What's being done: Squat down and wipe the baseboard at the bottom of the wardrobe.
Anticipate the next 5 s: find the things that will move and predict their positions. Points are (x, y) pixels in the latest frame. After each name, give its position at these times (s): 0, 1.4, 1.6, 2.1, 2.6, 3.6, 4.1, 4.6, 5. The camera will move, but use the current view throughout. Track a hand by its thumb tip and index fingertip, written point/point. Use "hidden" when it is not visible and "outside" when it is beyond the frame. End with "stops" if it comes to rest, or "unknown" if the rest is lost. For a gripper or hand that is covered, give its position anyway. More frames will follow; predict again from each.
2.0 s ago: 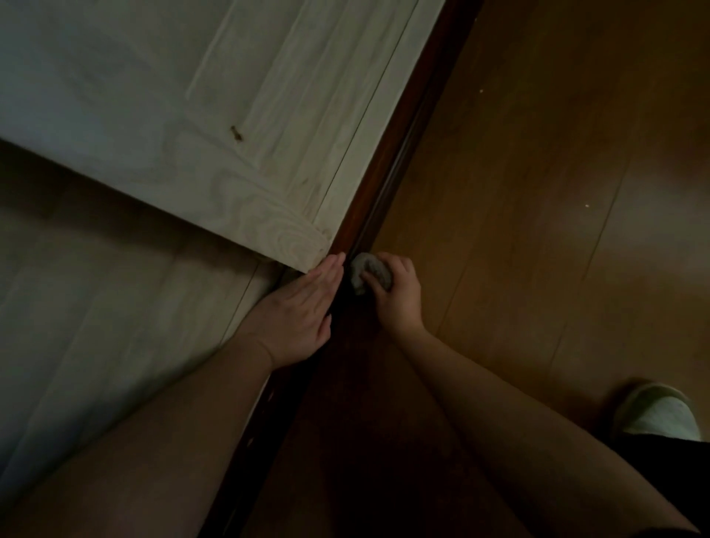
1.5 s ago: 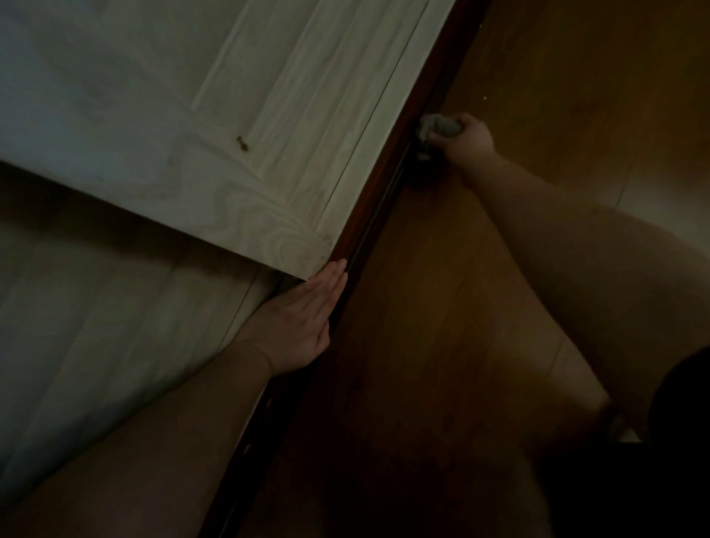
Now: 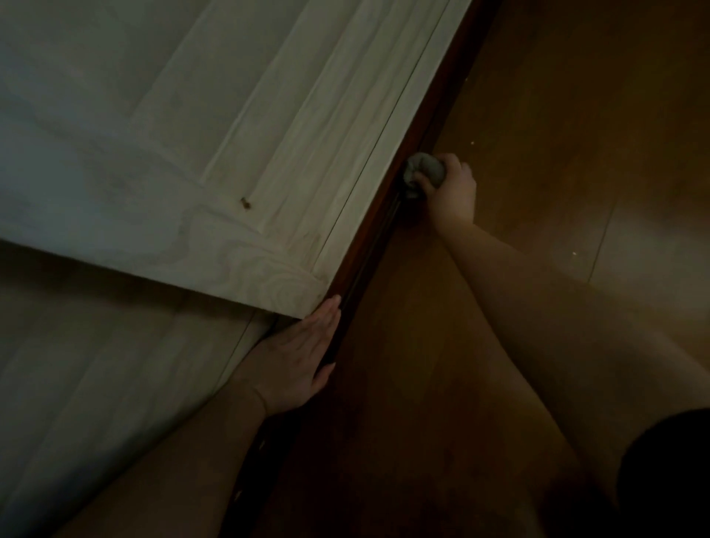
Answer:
gray wiping cloth: (423, 172) (389, 276) (399, 252) (425, 198) (482, 204) (454, 212) (460, 211) (410, 229) (449, 142)
left hand: (335, 355)/(331, 304) (332, 353)/(329, 299) (331, 352)/(329, 299) (333, 355)/(330, 305) (336, 354)/(327, 301) (402, 216)/(400, 169) (403, 223)/(390, 162) (400, 215)/(391, 165) (399, 212)/(386, 164)
right hand: (419, 176)/(433, 161) (384, 287)/(387, 267) (397, 262)/(398, 242) (424, 210)/(433, 192) (482, 222)/(476, 188) (460, 222)/(453, 196) (458, 225)/(457, 203) (413, 239)/(411, 216) (449, 156)/(450, 133)

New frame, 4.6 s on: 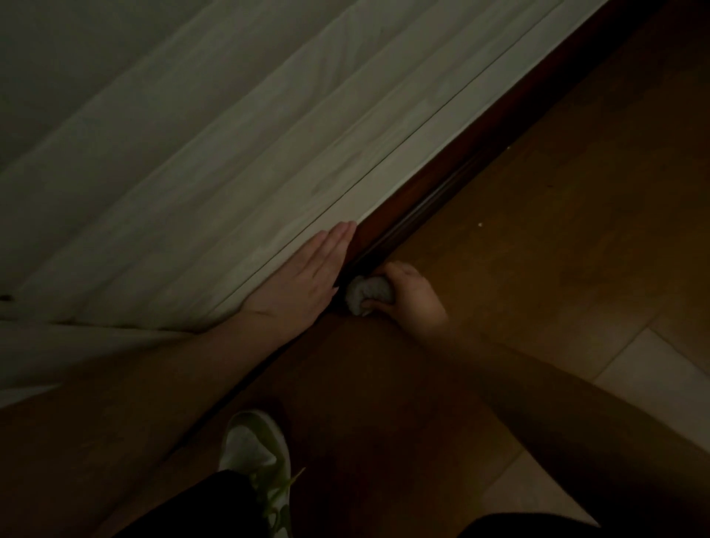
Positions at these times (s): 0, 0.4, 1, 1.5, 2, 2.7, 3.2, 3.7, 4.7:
gray wiping cloth: (367, 294) (452, 214) (374, 278) (437, 219) (488, 153) (426, 218) (470, 192) (353, 303) (500, 244)
left hand: (345, 285)/(349, 231) (346, 280)/(346, 227) (345, 279)/(348, 225) (344, 279)/(347, 227) (343, 279)/(343, 224) (350, 286)/(344, 221) (350, 285)/(344, 227) (339, 279)/(344, 229) (427, 244)/(439, 183)
right hand: (364, 307)/(376, 280) (445, 231)/(458, 204) (373, 291)/(379, 263) (438, 232)/(441, 207) (487, 167)/(504, 136) (428, 226)/(433, 202) (467, 201)/(486, 175) (356, 312)/(361, 283) (493, 246)/(509, 226)

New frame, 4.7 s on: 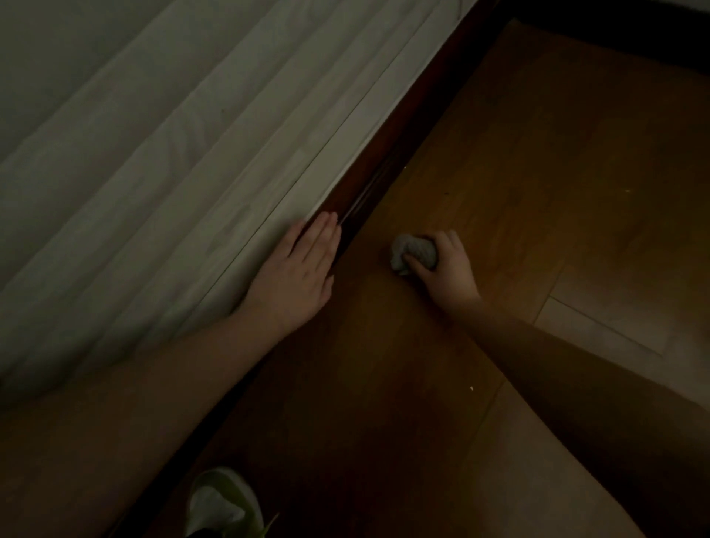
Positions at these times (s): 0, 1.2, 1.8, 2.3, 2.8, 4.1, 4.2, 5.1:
gray wiping cloth: (413, 253) (482, 268) (422, 212) (394, 200) (459, 106) (456, 102) (455, 105) (439, 105)
left hand: (339, 269)/(335, 215) (343, 225)/(349, 168) (346, 217)/(358, 163) unknown
right hand: (406, 257)/(417, 235) (476, 282)/(487, 258) (419, 222)/(423, 200) (391, 209)/(398, 189) (458, 111)/(470, 99) (457, 108)/(462, 89) (453, 110)/(464, 92) (443, 107)/(444, 91)

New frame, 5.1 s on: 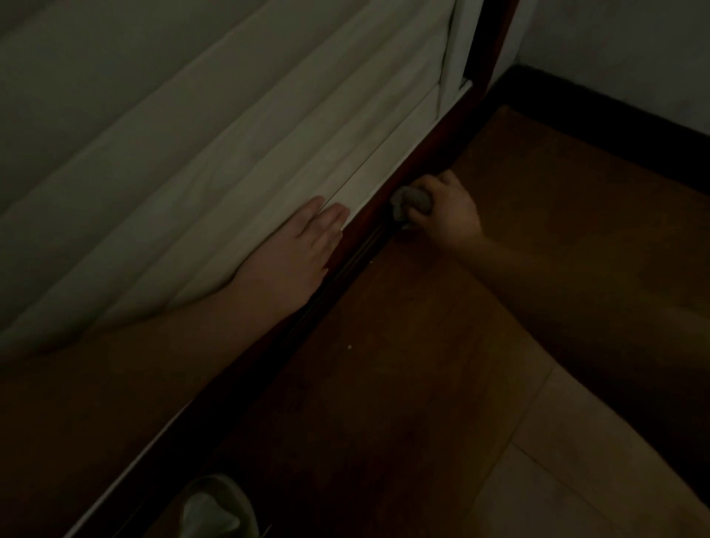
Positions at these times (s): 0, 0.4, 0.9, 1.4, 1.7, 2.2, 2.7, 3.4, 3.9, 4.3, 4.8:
gray wiping cloth: (409, 204) (432, 193) (407, 287) (477, 262) (453, 267) (462, 219) (363, 288) (387, 255) (437, 200) (392, 267) (419, 206)
left hand: (336, 269)/(355, 222) (334, 267)/(357, 222) (350, 262)/(366, 212) (364, 228)/(422, 155) (379, 227)/(410, 152) (368, 219)/(412, 164) (366, 225)/(409, 157) (353, 220)/(421, 146) (359, 211)/(424, 147) (357, 221)/(429, 139) (362, 215)/(427, 147)
right hand: (413, 209)/(417, 189) (431, 196)/(441, 181) (406, 299)/(408, 269) (470, 262)/(476, 240) (446, 267)/(456, 246) (449, 216)/(475, 207) (353, 294)/(371, 273) (390, 269)/(400, 248) (439, 204)/(454, 189) (387, 269)/(403, 253) (416, 213)/(428, 198)

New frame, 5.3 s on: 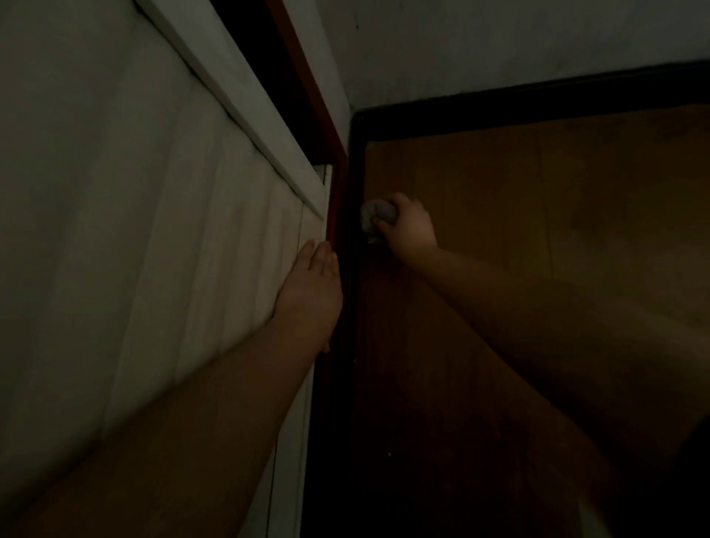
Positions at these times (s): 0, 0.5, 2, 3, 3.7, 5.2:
gray wiping cloth: (377, 216) (351, 358) (396, 305) (400, 299) (390, 318) (384, 153)
white slatted sliding wardrobe door: (150, 238) (150, 238) (150, 238) (92, 217) (164, 269) (164, 269)
left hand: (315, 347)/(329, 254) (318, 351)/(328, 250) (315, 351)/(332, 248) (337, 218)/(325, 229) (352, 196)/(324, 163) (339, 208)/(326, 177)
right hand: (377, 222)/(385, 202) (356, 368)/(348, 339) (399, 313)/(395, 288) (397, 304)/(396, 278) (389, 322)/(389, 294) (383, 158)/(391, 145)

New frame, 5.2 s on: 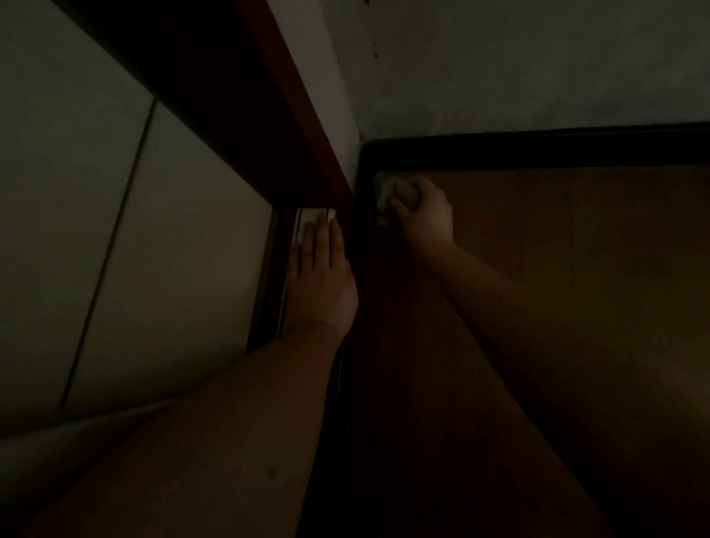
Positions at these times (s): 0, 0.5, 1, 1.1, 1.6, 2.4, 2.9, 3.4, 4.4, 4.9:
gray wiping cloth: (395, 195) (366, 333) (375, 208) (378, 188) (393, 174) (367, 194) (390, 169) (388, 173) (587, 167) (550, 254)
left hand: (340, 260)/(327, 223) (346, 260)/(328, 223) (349, 260)/(327, 225) (348, 260)/(328, 225) (345, 259)/(327, 224) (351, 255)/(330, 225) (352, 257)/(329, 228) (351, 258)/(329, 230) (350, 256)/(330, 226) (382, 284)/(379, 237)
right hand: (394, 202)/(404, 186) (366, 340)/(365, 314) (379, 222)/(382, 202) (381, 201)/(389, 183) (395, 186)/(401, 161) (375, 204)/(379, 186) (383, 172)/(404, 159) (387, 185)/(395, 169) (588, 178)/(604, 162) (550, 265)/(561, 245)

